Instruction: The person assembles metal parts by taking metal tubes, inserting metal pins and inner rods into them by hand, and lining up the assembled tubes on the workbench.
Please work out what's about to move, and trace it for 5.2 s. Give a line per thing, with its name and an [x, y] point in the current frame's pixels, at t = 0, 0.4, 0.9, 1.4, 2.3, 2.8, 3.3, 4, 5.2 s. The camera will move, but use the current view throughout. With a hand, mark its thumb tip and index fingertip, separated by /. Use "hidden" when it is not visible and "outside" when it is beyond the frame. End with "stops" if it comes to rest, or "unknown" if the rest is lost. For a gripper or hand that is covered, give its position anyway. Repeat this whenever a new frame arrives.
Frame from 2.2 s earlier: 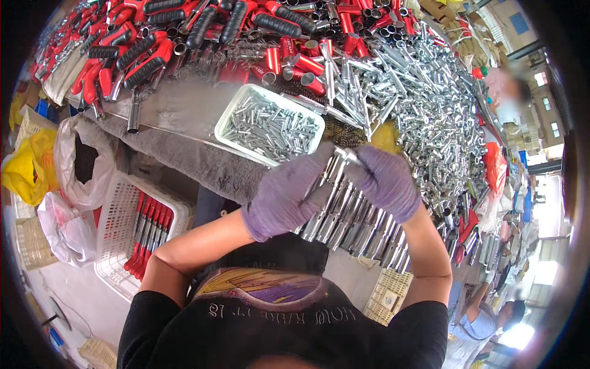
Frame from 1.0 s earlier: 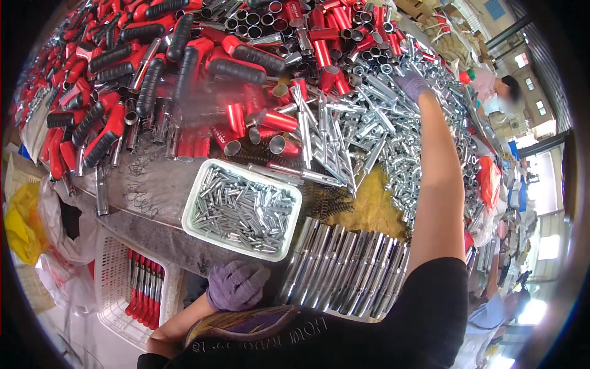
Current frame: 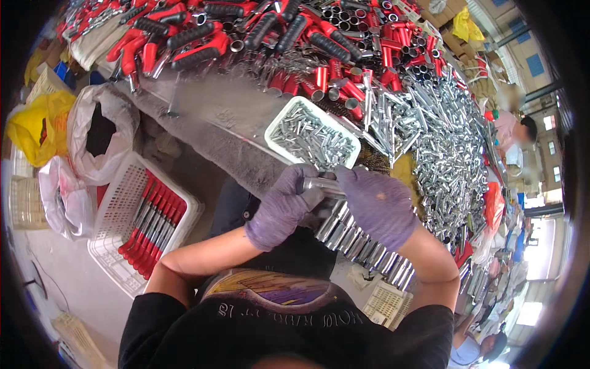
silver metal inner rod: [324, 185] [270, 209] [222, 192] [209, 188] [292, 175] [304, 163] [305, 153] [301, 162] [292, 246]
slotted chrome tube: hidden hidden hidden hidden hidden hidden [381, 50] [366, 141] [323, 220]
left hand: [316, 185]/[316, 169] [261, 171]/[277, 187] [218, 204]/[238, 210] [214, 196]/[223, 192] [288, 194]/[292, 176] [300, 175]/[299, 152] [289, 168]/[293, 151] [291, 168]/[294, 167] [283, 202]/[327, 223]
right hand: [355, 197]/[346, 172] [273, 163]/[297, 161] [226, 131]/[244, 128] [274, 84]/[282, 81] [368, 145]/[365, 136] [379, 66]/[382, 63] [384, 50]/[384, 58] [387, 157]/[389, 130] [351, 176]/[341, 177]

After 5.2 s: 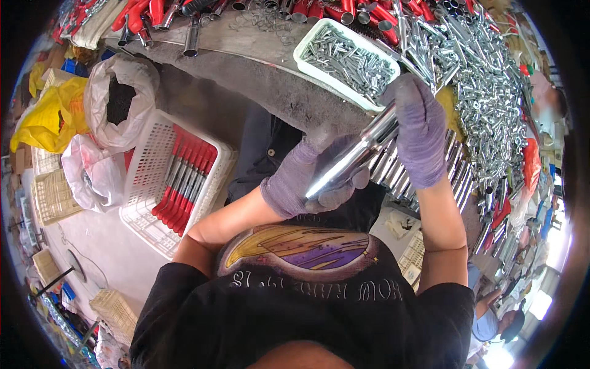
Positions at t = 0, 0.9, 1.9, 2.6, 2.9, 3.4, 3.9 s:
silver metal inner rod: [334, 173] [310, 160] [301, 165] hidden hidden hidden hidden
slotted chrome tube: [369, 140] [336, 129] [331, 129] [349, 146] [346, 174] [346, 180] [322, 102]
small metal pin: hidden [342, 58] [329, 124] [345, 158] [351, 172] [352, 178] hidden
left hand: [321, 117]/[372, 147] [317, 129]/[339, 137] [307, 131]/[323, 147] [338, 169]/[343, 135] [315, 175]/[323, 163] [319, 183]/[320, 174] [293, 115]/[302, 87]
right hand: [399, 83]/[385, 92] [349, 65]/[349, 59] [342, 124]/[344, 115] [352, 152]/[357, 118] [361, 191]/[365, 161] [358, 195]/[359, 162] [339, 123]/[348, 103]

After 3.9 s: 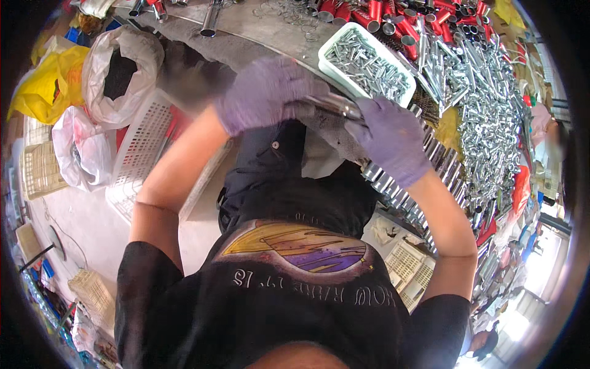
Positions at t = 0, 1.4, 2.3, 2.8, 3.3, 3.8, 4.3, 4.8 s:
slotted chrome tube: [334, 104] [321, 109] [404, 156] [404, 156] hidden hidden hidden hidden
silver metal inner rod: hidden hidden hidden [432, 81] [472, 119] [445, 159] [438, 152] [422, 129]
left hand: [309, 114]/[324, 87] [306, 100]/[307, 85] [337, 254]/[342, 227] [358, 310]/[373, 289] [440, 123]/[453, 82] [453, 183]/[461, 154] [439, 182]/[468, 145] [435, 148]/[433, 130]
right hand: [353, 128]/[364, 111] [332, 128]/[341, 103] [437, 158]/[426, 146] [431, 92]/[440, 95] [483, 112]/[465, 107] [452, 175]/[422, 157] [442, 154]/[418, 158] [423, 126]/[389, 118]

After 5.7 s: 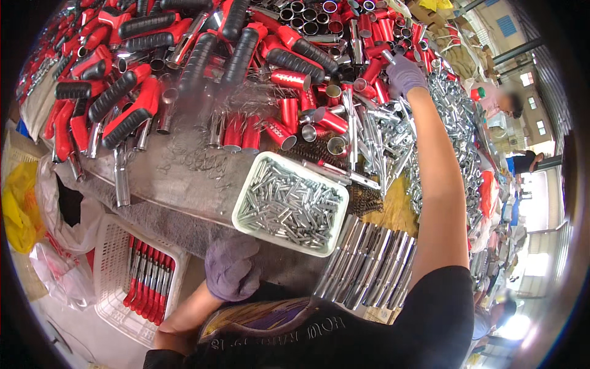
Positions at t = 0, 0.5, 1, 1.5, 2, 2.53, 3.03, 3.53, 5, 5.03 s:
silver metal inner rod: [390, 59] [372, 101] [391, 67] [386, 59] [383, 93] [363, 194] [320, 299] [303, 309] [194, 277] [196, 276]
left hand: [258, 267]/[253, 263] [261, 271]/[260, 265] [259, 278]/[262, 270] [258, 282]/[262, 277] [259, 278]/[264, 271] [321, 244]/[322, 203] [322, 305]/[322, 282] [305, 327]/[302, 289] [200, 292]/[207, 268] [200, 290]/[209, 267]
right hand: [386, 64]/[390, 63] [375, 105]/[376, 92] [397, 73]/[397, 69] [391, 72]/[393, 71] [390, 72]/[396, 72] [376, 204]/[373, 183] [339, 302]/[336, 288] [324, 310]/[325, 298] [229, 143]/[238, 124] [232, 133]/[239, 115]

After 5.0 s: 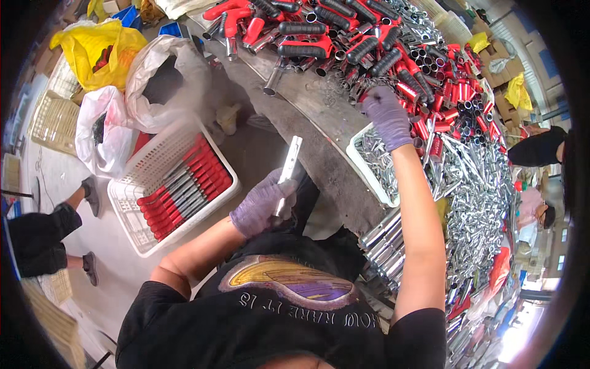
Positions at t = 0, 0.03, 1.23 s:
silver metal inner rod: [288, 172] [291, 171] [283, 156]
left hand: [292, 180]/[298, 175] [293, 179]/[299, 175] [273, 165]/[280, 161]
right hand: [363, 103]/[371, 98] [371, 98]/[376, 93] [273, 82]/[287, 75]

